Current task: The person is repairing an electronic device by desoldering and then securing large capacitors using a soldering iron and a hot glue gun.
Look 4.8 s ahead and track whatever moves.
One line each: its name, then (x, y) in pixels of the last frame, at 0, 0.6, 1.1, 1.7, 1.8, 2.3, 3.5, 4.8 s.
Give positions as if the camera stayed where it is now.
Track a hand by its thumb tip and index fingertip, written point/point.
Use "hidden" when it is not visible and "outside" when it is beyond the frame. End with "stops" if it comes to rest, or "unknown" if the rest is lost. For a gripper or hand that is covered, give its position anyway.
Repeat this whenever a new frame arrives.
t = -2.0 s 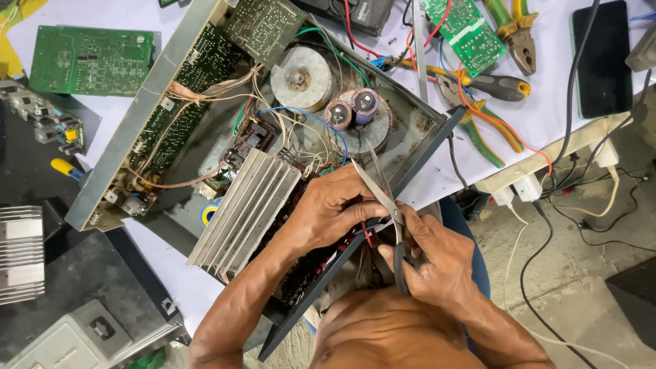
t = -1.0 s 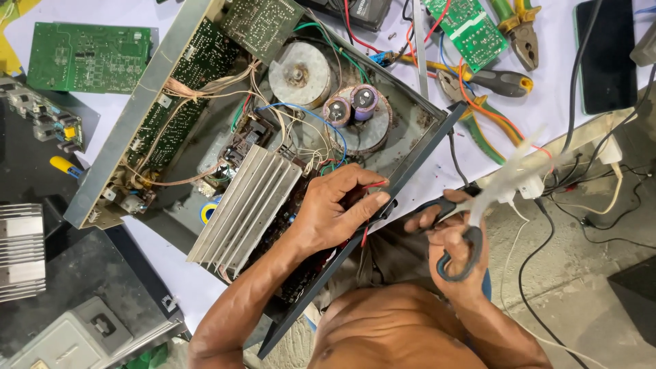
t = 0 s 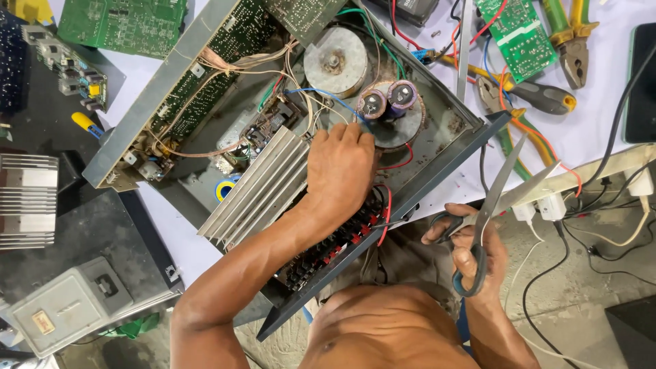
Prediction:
black-handled scissors: (483, 215) (481, 215) (496, 201) (481, 183) (486, 182) (491, 186) (473, 170) (494, 170)
blue wire: (340, 103) (454, 138) (434, 123) (428, 120) stops
short red wire: (402, 162) (405, 156) (409, 162) (407, 152) (406, 160) (394, 165) (381, 140) (384, 161)
thin beige wire: (333, 113) (333, 113) (333, 113) (333, 113) (333, 113) (336, 113) (370, 74) (405, 109)
left hand: (373, 154)/(364, 144) (390, 167)/(391, 164) (391, 170)/(401, 164) (379, 170)/(383, 171) (378, 177)/(382, 180) (371, 138)/(383, 130) (375, 151)/(383, 148) (382, 144)/(383, 140)
right hand: (461, 250)/(454, 206) (460, 244)/(455, 205) (467, 229)/(477, 192) (455, 212)/(471, 181) (458, 211)/(474, 180) (461, 211)/(476, 181) (454, 200)/(473, 174) (462, 203)/(480, 172)

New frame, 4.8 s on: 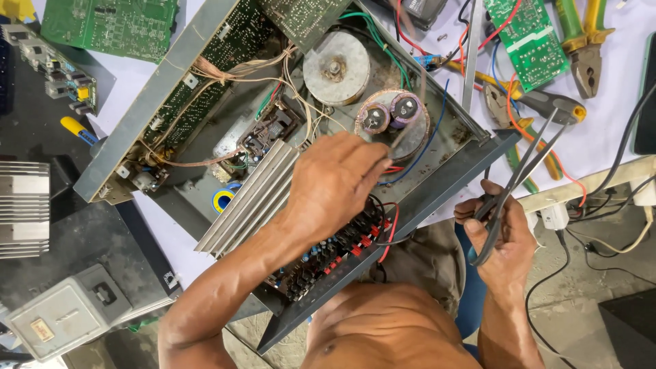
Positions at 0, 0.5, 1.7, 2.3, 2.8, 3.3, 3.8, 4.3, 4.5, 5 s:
black-handled scissors: (504, 195) (494, 208) (505, 167) (500, 156) (500, 156) (500, 156) (500, 156) hidden hidden hidden
blue wire: (436, 131) (436, 131) (436, 131) (436, 131) (432, 137) (459, 125) (452, 131) hidden hidden hidden
thin beige wire: (412, 125) (424, 155) stops
left hand: (387, 162)/(388, 156) (359, 176)/(375, 149) (283, 277)/(282, 255) (300, 257)/(302, 233) (314, 252)/(317, 227) (329, 240)/(331, 212) (364, 180)/(358, 157) (382, 149)/(364, 88) (374, 139)/(369, 99) (377, 145)/(376, 93)
right hand: (467, 217)/(486, 185) (458, 230)/(491, 194) (504, 185)/(526, 157) (553, 116)/(544, 113) (444, 95)/(444, 72) (514, 65)/(517, 70) (509, 78)/(506, 75) (410, 136)/(395, 84) (406, 127)/(408, 90) (403, 133)/(405, 87)

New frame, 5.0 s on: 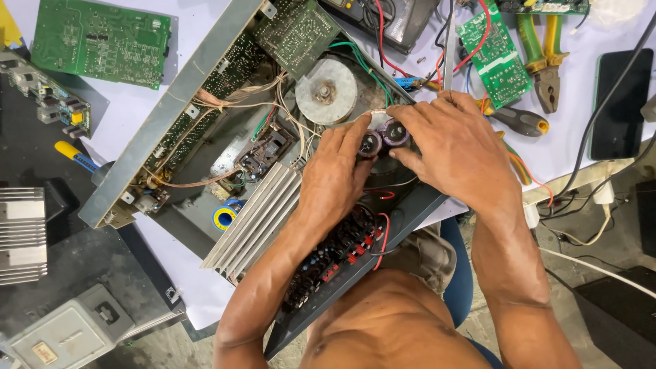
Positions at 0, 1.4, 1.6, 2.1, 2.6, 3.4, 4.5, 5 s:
left hand: (368, 161)/(366, 115) (375, 156)/(363, 117) (379, 157)/(364, 127) (376, 160)/(366, 131) (368, 162)/(367, 125) (375, 155)/(371, 122) (367, 163)/(369, 121) (370, 157)/(365, 123)

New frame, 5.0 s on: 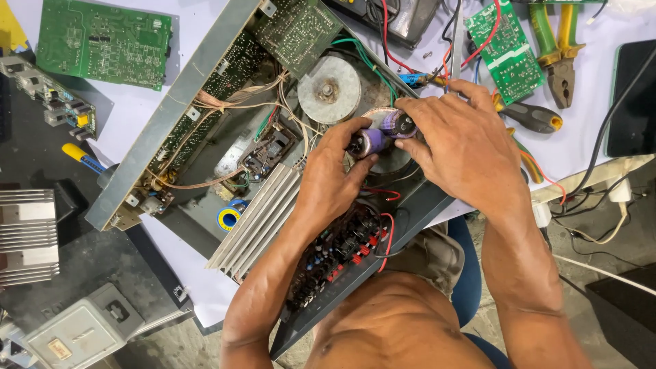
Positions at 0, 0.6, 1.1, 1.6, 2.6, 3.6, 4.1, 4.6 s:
large purple capacitor: (366, 142) (372, 142) (372, 140) (372, 143) (373, 141) (379, 137) stops
left hand: (372, 158)/(367, 123) (374, 164)/(364, 115) (367, 166)/(360, 121) (355, 170)/(365, 122) (366, 166)/(364, 122) (585, 336)/(615, 310) unknown
right hand: (396, 141)/(401, 102) (397, 147)/(396, 112) (398, 149)/(400, 115) (400, 153)/(396, 121) (399, 155)/(396, 118) (346, 178)/(372, 97) (243, 246)/(228, 229) (230, 271)/(225, 261)

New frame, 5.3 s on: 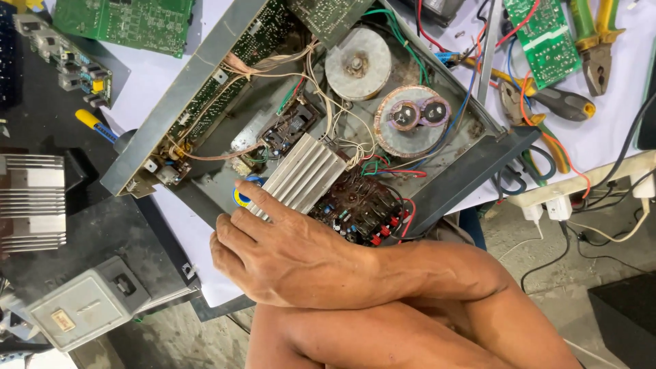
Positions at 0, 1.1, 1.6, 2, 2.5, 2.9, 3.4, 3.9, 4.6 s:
amplifier board with finned heatsink: (299, 179) (299, 179) (299, 179) (299, 179) (299, 179) (299, 179) (291, 196) stops
left hand: (522, 337)/(527, 328) (539, 296)/(539, 288) unknown
right hand: (229, 249)/(216, 237) (233, 240)/(230, 233) (234, 240)/(232, 232) (254, 236)/(242, 221) (371, 182)/(376, 163) (357, 193)/(357, 173) (341, 195)/(376, 184) (349, 192)/(380, 192) (341, 210)/(373, 205)

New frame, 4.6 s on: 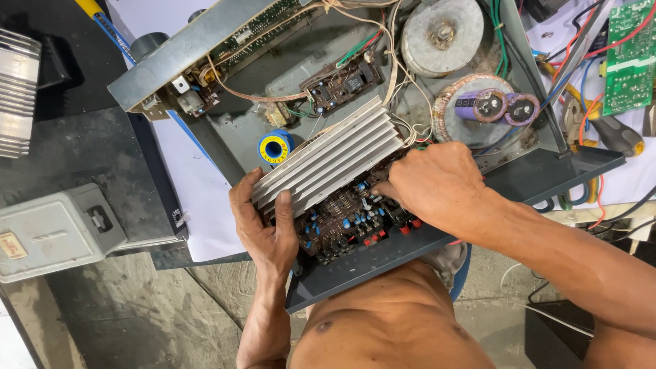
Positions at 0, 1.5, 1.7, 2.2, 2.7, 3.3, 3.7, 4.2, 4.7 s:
amplifier board with finned heatsink: (327, 159) (323, 162) (317, 164) (314, 161) (305, 170) (312, 166) (311, 158) stops
left hand: (283, 193)/(257, 171) (311, 213)/(223, 189) (307, 211)/(219, 190) (295, 207)/(227, 183) (292, 204)/(228, 183) (292, 200)/(229, 179) (294, 204)/(228, 183) (293, 201)/(230, 183) (299, 206)/(230, 180)
right hand: (384, 188)/(417, 190) (403, 181)/(426, 148) (404, 184)/(423, 149) (427, 188)/(446, 170) (426, 192)/(447, 168) (425, 193)/(446, 174) (440, 193)/(451, 177) (446, 198)/(461, 180) (450, 199)/(462, 183)

